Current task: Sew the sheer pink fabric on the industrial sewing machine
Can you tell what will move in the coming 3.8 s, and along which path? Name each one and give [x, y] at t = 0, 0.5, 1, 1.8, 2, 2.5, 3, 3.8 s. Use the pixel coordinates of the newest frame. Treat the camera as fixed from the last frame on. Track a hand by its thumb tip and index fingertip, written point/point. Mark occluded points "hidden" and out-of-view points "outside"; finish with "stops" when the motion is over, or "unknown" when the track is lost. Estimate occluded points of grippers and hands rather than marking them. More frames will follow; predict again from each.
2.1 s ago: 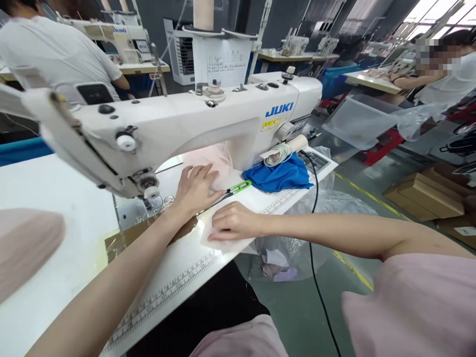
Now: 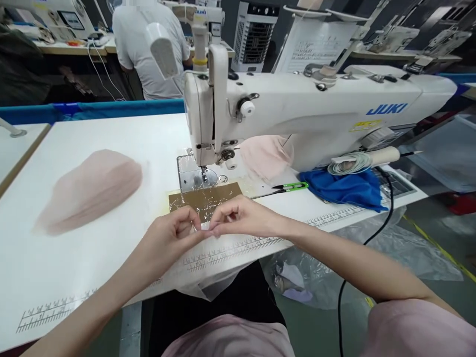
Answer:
sheer pink fabric piece: [208, 264] [214, 232] [209, 222] [209, 224] stops
left hand: [211, 230]/[196, 234] [206, 193]/[206, 199] [201, 192]/[202, 197] [201, 194]/[201, 200] [201, 195]/[201, 201] [203, 193]/[205, 198] stops
right hand: [209, 237]/[208, 235] [212, 194]/[212, 197] [208, 193]/[207, 192] [209, 193]/[208, 193] [209, 193]/[208, 194] [209, 193]/[207, 193] [210, 195]/[208, 194] [212, 200]/[209, 195]

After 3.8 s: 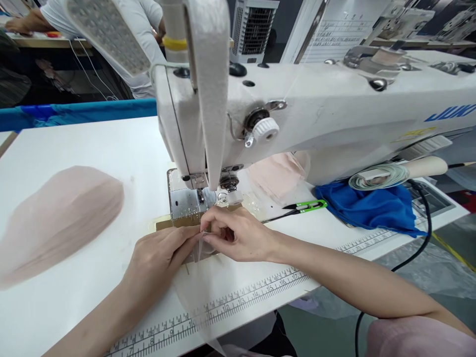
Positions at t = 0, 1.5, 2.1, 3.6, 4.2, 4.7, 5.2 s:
sheer pink fabric piece: [206, 282] [219, 270] [218, 253] [218, 246] [218, 243] [214, 230] [213, 215]
left hand: [197, 237]/[200, 235] [195, 230]/[193, 220] [206, 231]/[211, 217] [206, 227]/[209, 205] [211, 256]/[207, 237] [205, 238]/[199, 238] [205, 218]/[194, 235]
right hand: [208, 238]/[203, 233] [208, 216]/[203, 222] [215, 214]/[209, 207] [215, 206]/[209, 199] [232, 270]/[229, 253] [226, 248]/[231, 240] [222, 206]/[213, 208]

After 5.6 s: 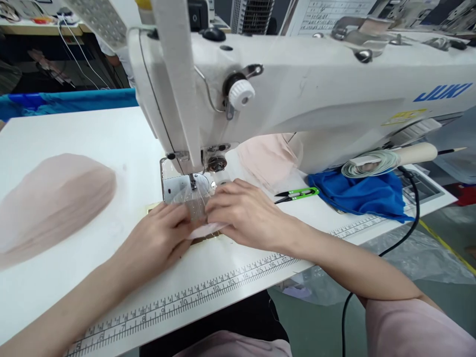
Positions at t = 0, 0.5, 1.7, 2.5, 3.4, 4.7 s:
sheer pink fabric piece: [199, 213] [199, 210] [196, 200] [198, 193] [197, 203] [193, 192]
left hand: [194, 229]/[201, 229] [187, 232]/[202, 221] [185, 212]/[194, 205] [189, 200]/[191, 198] [187, 217]/[199, 207] [184, 209]/[198, 201]
right hand: [216, 217]/[212, 223] [213, 219]/[209, 223] [207, 204]/[200, 206] [206, 191]/[199, 192] [207, 206]/[203, 211] [208, 198]/[200, 201]

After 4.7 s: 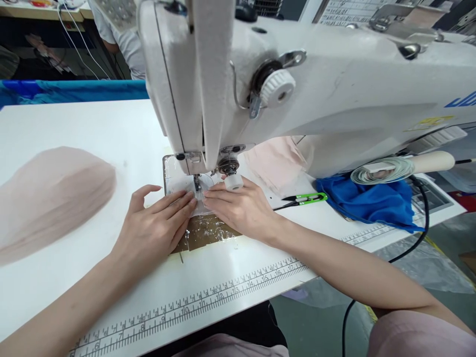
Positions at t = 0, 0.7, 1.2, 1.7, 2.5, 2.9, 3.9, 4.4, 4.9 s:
sheer pink fabric piece: [198, 193] [197, 189] [196, 187] [197, 186] [194, 206] [198, 214] [204, 212] [204, 211] [204, 208]
left hand: [189, 211]/[203, 203] [187, 205]/[203, 196] [187, 202]/[201, 194] [187, 201]/[204, 193] [193, 215]/[190, 204] [192, 211]/[200, 196] [203, 220]/[204, 197] [204, 221]/[204, 196] [198, 240]/[204, 219]
right hand: [213, 201]/[205, 203] [211, 194]/[206, 200] [211, 193]/[204, 198] [212, 191]/[205, 196] [214, 199]/[200, 202] [213, 204]/[204, 209] [209, 202]/[205, 191] [209, 202]/[205, 189] [210, 215]/[212, 211]

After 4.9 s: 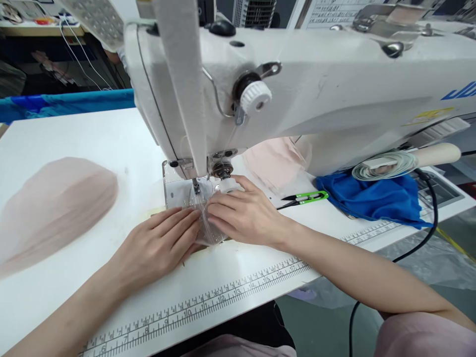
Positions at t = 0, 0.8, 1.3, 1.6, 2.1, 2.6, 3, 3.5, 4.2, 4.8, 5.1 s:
sheer pink fabric piece: [203, 211] [202, 209] [201, 208] [201, 203] [199, 204] [199, 197] [197, 194] [197, 201] [196, 193] [192, 187] [189, 184]
left hand: [198, 244]/[203, 222] [192, 231]/[202, 213] [192, 228]/[203, 211] [191, 223]/[202, 207] [190, 230]/[203, 215] [189, 229]/[205, 214] [187, 218]/[201, 206] [192, 228]/[199, 212] [192, 222]/[196, 204] [195, 214]/[196, 192] [186, 208]/[183, 185]
right hand: [208, 219]/[211, 214] [213, 219]/[211, 226] [212, 219]/[212, 225] [213, 215]/[211, 220] [209, 216]/[206, 218] [208, 212]/[205, 215] [208, 206]/[202, 208] [214, 204]/[202, 207] [215, 201]/[202, 203] [217, 198]/[202, 197] [222, 197]/[208, 198]

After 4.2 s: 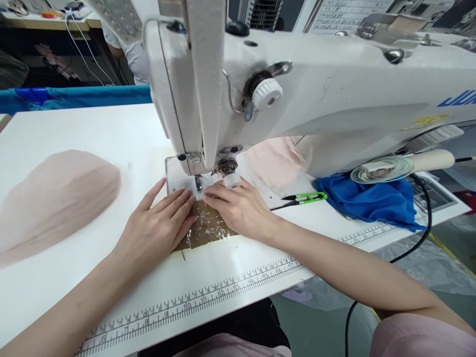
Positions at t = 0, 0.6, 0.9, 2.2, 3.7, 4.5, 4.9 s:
sheer pink fabric piece: [199, 188] [195, 182] [191, 180] [197, 244] [202, 250] [202, 256] [219, 283]
left hand: [194, 216]/[198, 199] [197, 209]/[198, 188] [188, 203]/[185, 181] [193, 210]/[189, 230] [195, 218]/[201, 220] [195, 220]/[197, 224] [210, 239]/[204, 251]
right hand: [217, 198]/[204, 198] [219, 195]/[204, 193] [224, 193]/[210, 194] [202, 227]/[193, 216] [203, 222]/[200, 218] [204, 223]/[197, 222] [209, 237]/[208, 244]

